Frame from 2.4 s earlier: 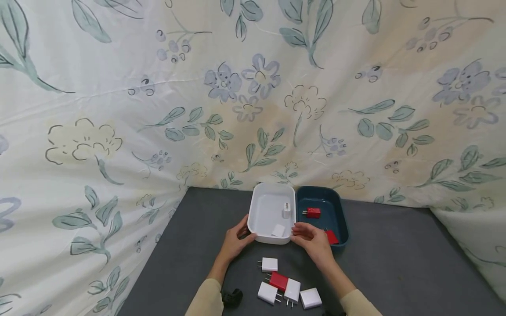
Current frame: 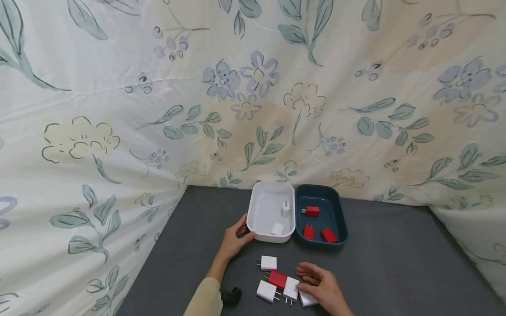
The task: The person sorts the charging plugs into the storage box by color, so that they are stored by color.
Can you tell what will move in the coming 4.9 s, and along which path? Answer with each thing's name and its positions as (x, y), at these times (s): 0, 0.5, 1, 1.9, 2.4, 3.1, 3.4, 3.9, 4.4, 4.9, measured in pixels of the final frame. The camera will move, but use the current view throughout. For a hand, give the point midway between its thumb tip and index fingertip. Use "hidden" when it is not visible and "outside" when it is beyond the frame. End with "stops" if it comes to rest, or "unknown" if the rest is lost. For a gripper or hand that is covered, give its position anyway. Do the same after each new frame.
white charging plug: (291, 288) (291, 288) (291, 287) (292, 286) (292, 285) (291, 273) (290, 268) (288, 256) (286, 248) (283, 242)
right hand: (299, 276) (296, 280) (296, 284) (295, 285) (296, 282) (295, 271) (295, 265) (293, 255) (291, 247) (288, 241)

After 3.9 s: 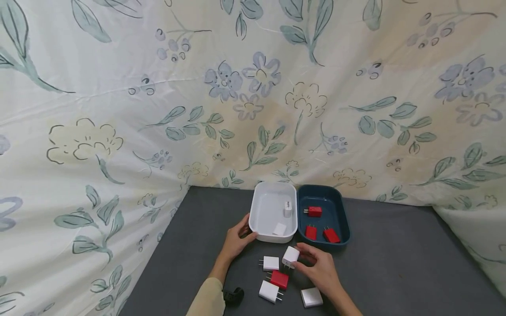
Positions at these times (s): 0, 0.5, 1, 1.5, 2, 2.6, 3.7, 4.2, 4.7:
white charging plug: (290, 256) (288, 248) (285, 242) (282, 234) (279, 228) (276, 219) (277, 208) (276, 200) (276, 197)
right hand: (296, 255) (293, 247) (291, 241) (288, 235) (284, 227) (281, 218) (281, 206) (279, 198) (280, 195)

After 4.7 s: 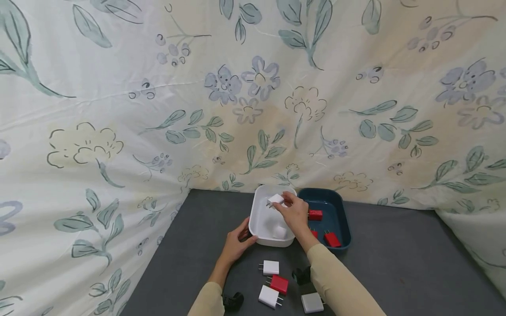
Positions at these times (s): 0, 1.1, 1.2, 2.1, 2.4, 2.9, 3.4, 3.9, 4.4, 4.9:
white charging plug: (276, 200) (267, 212) stops
right hand: (280, 198) (284, 199) (284, 200) (280, 216) (281, 221) (279, 230) (278, 239) (275, 252) (275, 259) (274, 263)

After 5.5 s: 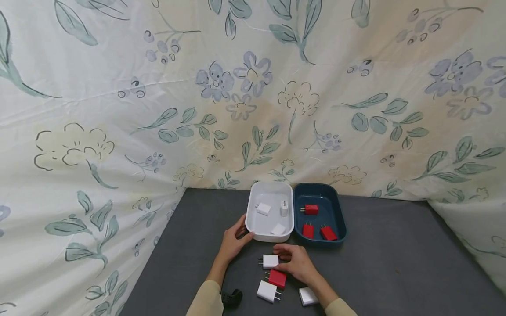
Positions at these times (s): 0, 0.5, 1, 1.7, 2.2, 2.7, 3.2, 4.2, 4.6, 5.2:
white charging plug: (270, 261) (271, 261) (270, 259) (270, 257) (269, 254) (270, 248) (269, 242) (273, 226) (274, 222) (272, 214)
right hand: (275, 259) (276, 261) (276, 259) (276, 256) (275, 253) (276, 248) (276, 241) (281, 225) (282, 221) (279, 214)

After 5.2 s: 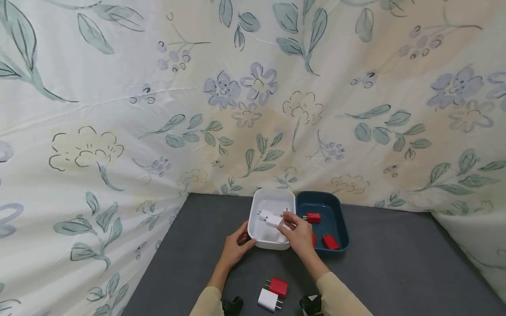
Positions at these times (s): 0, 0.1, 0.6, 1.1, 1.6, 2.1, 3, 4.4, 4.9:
white charging plug: (274, 220) (275, 219) (275, 217) (276, 213) (274, 210) (273, 209) (270, 229) stops
right hand: (282, 220) (282, 219) (282, 216) (283, 212) (282, 210) (280, 209) (280, 210) (281, 223) (284, 228)

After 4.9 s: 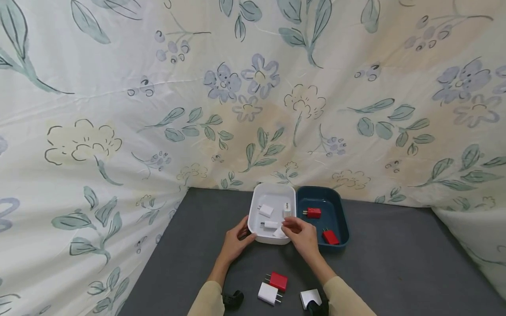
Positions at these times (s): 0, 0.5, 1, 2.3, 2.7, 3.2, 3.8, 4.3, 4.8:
right hand: (284, 224) (281, 232) (282, 241) (281, 264) (279, 270) (279, 280) (283, 277) (284, 275) (285, 272)

